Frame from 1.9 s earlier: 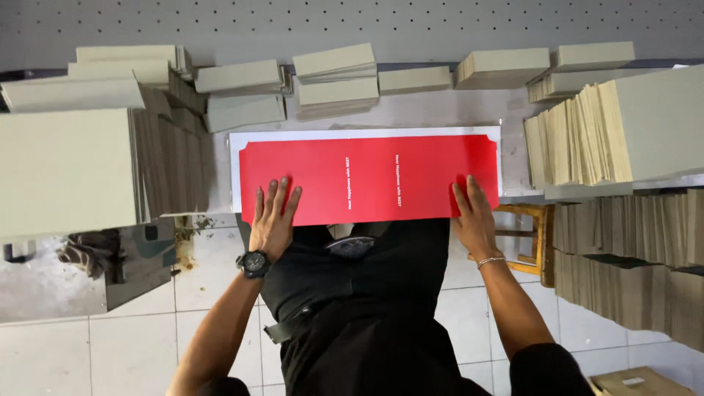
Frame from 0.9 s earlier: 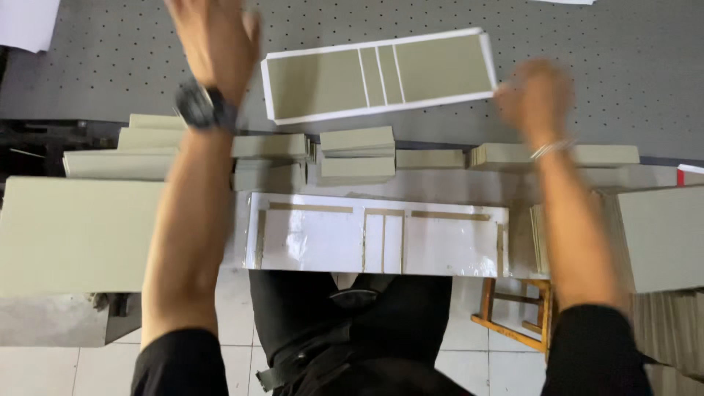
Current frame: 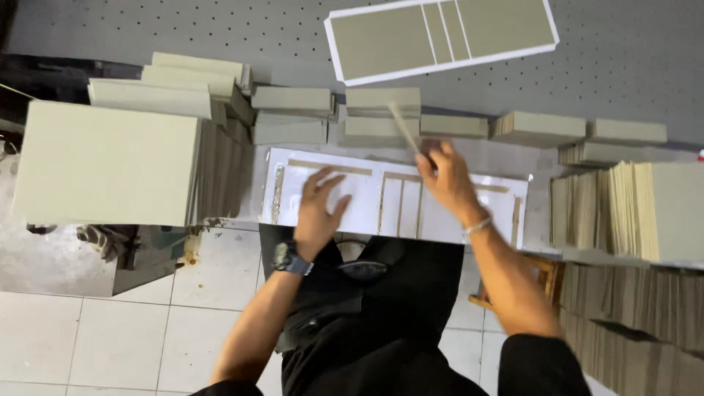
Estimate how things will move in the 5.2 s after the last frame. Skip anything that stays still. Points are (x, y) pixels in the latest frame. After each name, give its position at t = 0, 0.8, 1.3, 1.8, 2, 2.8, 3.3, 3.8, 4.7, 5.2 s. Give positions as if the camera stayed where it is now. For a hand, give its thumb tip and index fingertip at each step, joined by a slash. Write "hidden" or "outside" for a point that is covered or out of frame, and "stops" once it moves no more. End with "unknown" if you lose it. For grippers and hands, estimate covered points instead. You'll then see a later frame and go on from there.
narrow grey board strip: (405, 129) (408, 227) (410, 214) (418, 214) stops
narrow grey board strip: hidden (387, 218) (390, 211) (391, 211) (408, 210) (402, 212) stops
grey board panel: hidden hidden hidden hidden outside outside outside (522, 262) (472, 219) (475, 218)
grey board panel: hidden hidden hidden hidden hidden hidden outside (502, 188) (339, 209) (337, 205)
left hand: (348, 195)/(345, 177) (382, 256)/(391, 218) (377, 249)/(392, 209) (392, 248)/(400, 207) (435, 233)/(449, 196) (692, 220)/outside (681, 263)/(695, 240) (458, 216)/(489, 208) (313, 238)/(340, 229) (311, 233)/(336, 224)
right hand: (418, 164)/(423, 162) (409, 233)/(407, 243) (412, 215)/(416, 230) (460, 246)/(454, 253) (609, 287)/(641, 284) outside outside (514, 304)/(517, 301) (479, 254)/(468, 259) (373, 222)/(381, 198)

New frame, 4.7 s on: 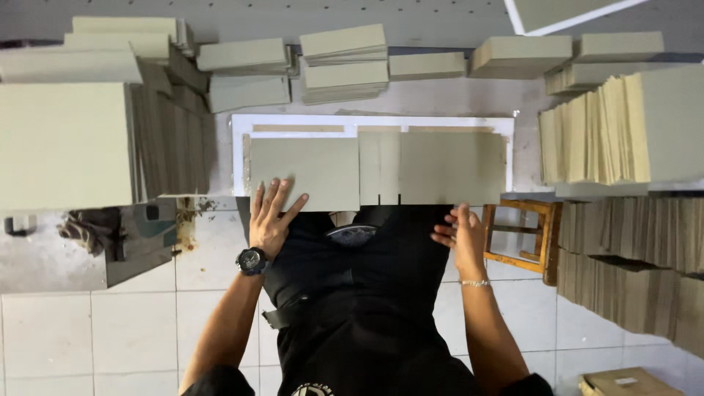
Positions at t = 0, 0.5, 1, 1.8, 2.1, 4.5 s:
left hand: (282, 208)/(309, 195) (280, 203)/(305, 190) (285, 200)/(306, 185) (353, 159)/(348, 132) (353, 154)/(342, 125) (256, 162)/(252, 145)
right hand: (461, 204)/(451, 211) (345, 184)/(349, 157) (344, 180)/(350, 152) (418, 165)/(428, 141) (434, 131)/(466, 99) (599, 143)/(601, 136)

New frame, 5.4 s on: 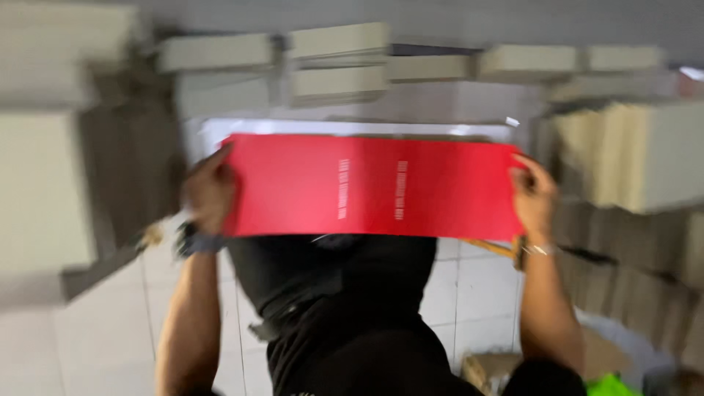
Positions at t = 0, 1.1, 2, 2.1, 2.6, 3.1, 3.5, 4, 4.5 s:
red printed cover sheet: (372, 185) (368, 183) (370, 176) (367, 176) (365, 177) (364, 176) (367, 178) (364, 178) (372, 167)
left hand: (223, 170)/(229, 147) (220, 172)/(220, 147) (263, 163)/(226, 144) (262, 164)/(226, 145) (265, 165)/(240, 138) (268, 164)/(255, 135) (268, 164)/(258, 137) (312, 235)/(293, 187) (233, 197)/(234, 179)
right hand: (514, 168)/(515, 159) (493, 155)/(493, 142) (313, 173)/(332, 140) (380, 164)/(406, 134) (348, 169)/(372, 138) (333, 169)/(356, 136) (391, 192)/(427, 152) (470, 199)/(467, 184) (512, 185)/(510, 175)

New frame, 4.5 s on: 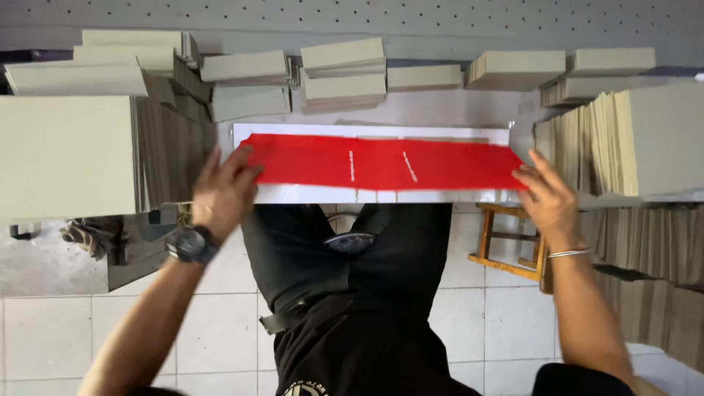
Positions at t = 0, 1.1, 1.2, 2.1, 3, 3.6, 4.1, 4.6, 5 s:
red printed cover sheet: (380, 163) outside stops
narrow grey board strip: hidden (342, 61) (344, 60) (398, 192) (391, 187) (390, 185) (391, 180) stops
narrow grey board strip: hidden hidden hidden (347, 58) (369, 187) (369, 198) (370, 180) (371, 181) (372, 175)
left hand: (257, 182)/(259, 167) (323, 104)/(324, 92) (331, 112)/(330, 102) (359, 101)/(343, 75) (355, 186)/(353, 191) (378, 242)/(364, 185) (368, 223)/(368, 169) (377, 213)/(374, 166) (555, 199)/(570, 141)
right hand: (516, 185)/(512, 174) (366, 107)/(363, 82) (363, 107)/(363, 81) (406, 204)/(404, 205) (396, 196)/(416, 181) (384, 189)/(387, 166) (383, 184)/(387, 161) (460, 191)/(488, 164) (678, 205)/outside

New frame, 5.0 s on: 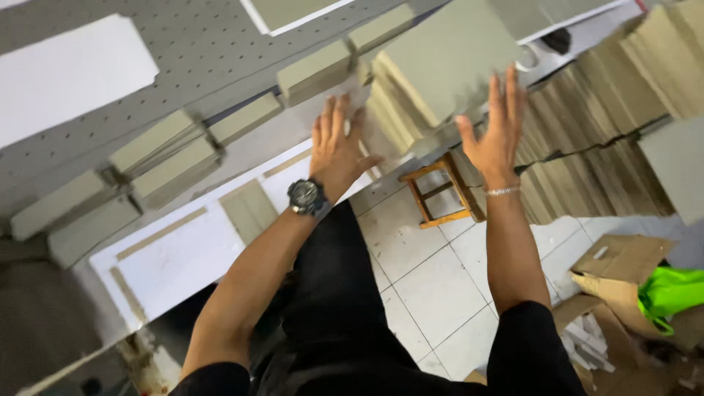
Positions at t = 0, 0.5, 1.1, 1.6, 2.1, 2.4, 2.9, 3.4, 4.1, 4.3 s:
grey board panel: (451, 57) (463, 65) (450, 97) (273, 227) (180, 272) (195, 269) (203, 262) (206, 261) (185, 263) (185, 263)
grey board panel: hidden hidden (478, 58) (298, 177) (329, 190) (328, 187) (320, 187) stops
left hand: (384, 159)/(363, 109) (431, 78)/(421, 42) (341, 144)/(340, 128) (237, 227)/(227, 217) (173, 315)/(170, 312) (186, 306)/(183, 304) (192, 298)/(195, 300) (191, 297)/(197, 302) (119, 222)/(134, 223) (112, 135)/(103, 116)
right hand: (459, 113)/(495, 76) (483, 101)/(475, 85) (458, 136)/(483, 132) (316, 212)/(320, 204) (339, 202)/(352, 194) (338, 200)/(351, 199) (334, 216)/(346, 222) (227, 252)/(215, 229) (268, 205)/(271, 173) (289, 192)/(299, 164)

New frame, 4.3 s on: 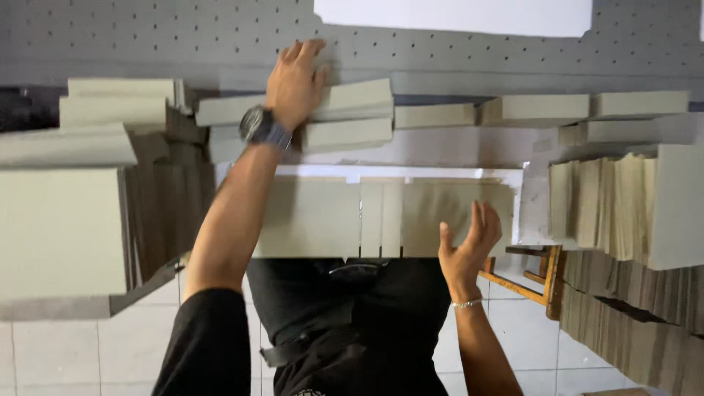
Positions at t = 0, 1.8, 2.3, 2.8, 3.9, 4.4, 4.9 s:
red printed cover sheet: hidden hidden (507, 80) (378, 163) (387, 228) (386, 225) (377, 220)
right hand: (442, 224)/(472, 205) (474, 159)/(523, 143) (484, 137)/(516, 125) (525, 219)/(572, 209) (524, 234)/(525, 210) (520, 227)/(523, 204) (500, 212)/(505, 192)

